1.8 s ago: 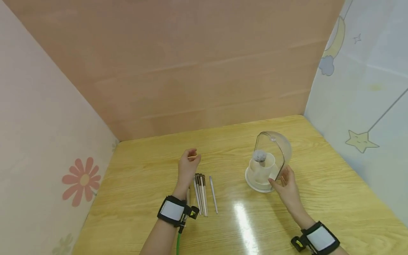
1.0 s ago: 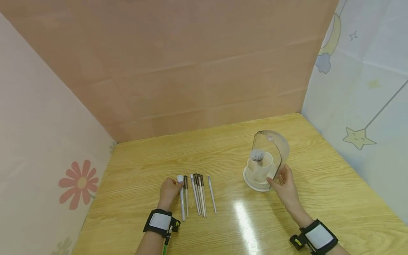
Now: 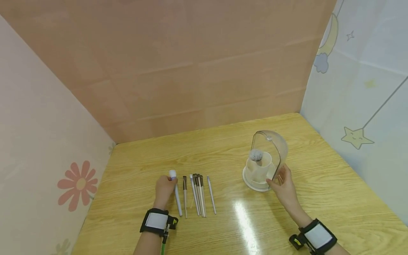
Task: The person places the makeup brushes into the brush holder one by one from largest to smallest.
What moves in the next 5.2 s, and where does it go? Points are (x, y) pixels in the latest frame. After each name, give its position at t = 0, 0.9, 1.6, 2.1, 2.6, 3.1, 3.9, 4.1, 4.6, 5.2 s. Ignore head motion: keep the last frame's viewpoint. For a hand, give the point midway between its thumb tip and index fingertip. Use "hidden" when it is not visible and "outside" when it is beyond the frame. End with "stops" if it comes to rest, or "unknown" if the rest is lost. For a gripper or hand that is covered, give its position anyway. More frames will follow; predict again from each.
white-bristled brush with lavender ferrule: (177, 192) (206, 157) (244, 152) (251, 160) (254, 163) (256, 164) (255, 164) (253, 163) (253, 162) (253, 165)
left hand: (177, 185) (202, 146) (235, 141) (247, 153) (252, 161) (254, 163) (252, 163) (252, 164) (250, 163) (246, 166)

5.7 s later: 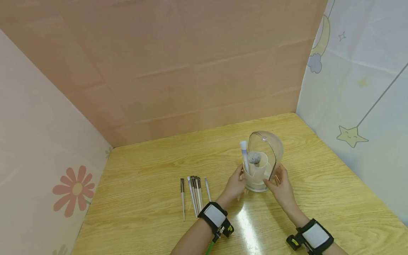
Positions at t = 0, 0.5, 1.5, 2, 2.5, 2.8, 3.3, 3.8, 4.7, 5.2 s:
left hand: (248, 173) (250, 177) stops

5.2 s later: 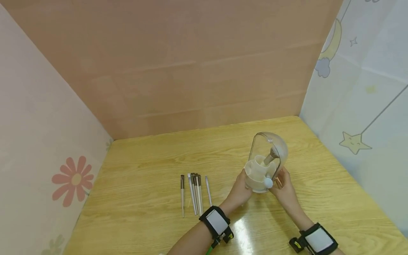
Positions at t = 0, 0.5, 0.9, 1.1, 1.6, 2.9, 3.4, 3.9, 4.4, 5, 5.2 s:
dark-tipped brush with brown ferrule: (182, 195) (182, 195) (182, 195) (182, 195) (183, 200) (183, 195) (197, 173) (230, 160) (255, 169) (260, 173) (261, 173)
left hand: (251, 181) (254, 179) (234, 175) (220, 173) (186, 177) (183, 184) (197, 159) (230, 150) (256, 162) (264, 172) (265, 173)

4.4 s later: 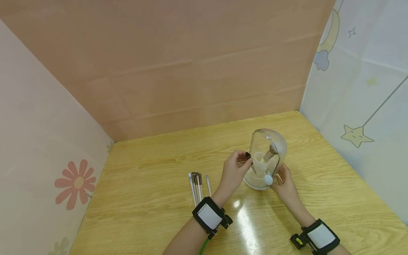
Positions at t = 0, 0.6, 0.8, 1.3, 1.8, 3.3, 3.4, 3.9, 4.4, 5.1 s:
dark-tipped brush with brown ferrule: (254, 166) (260, 170) (260, 170) (264, 171) (262, 172) (251, 173) (251, 173) (247, 168) stops
left hand: (255, 159) (263, 169) (265, 169) (271, 175) (270, 174) (256, 173) (256, 173) (248, 171) (217, 166) (192, 183)

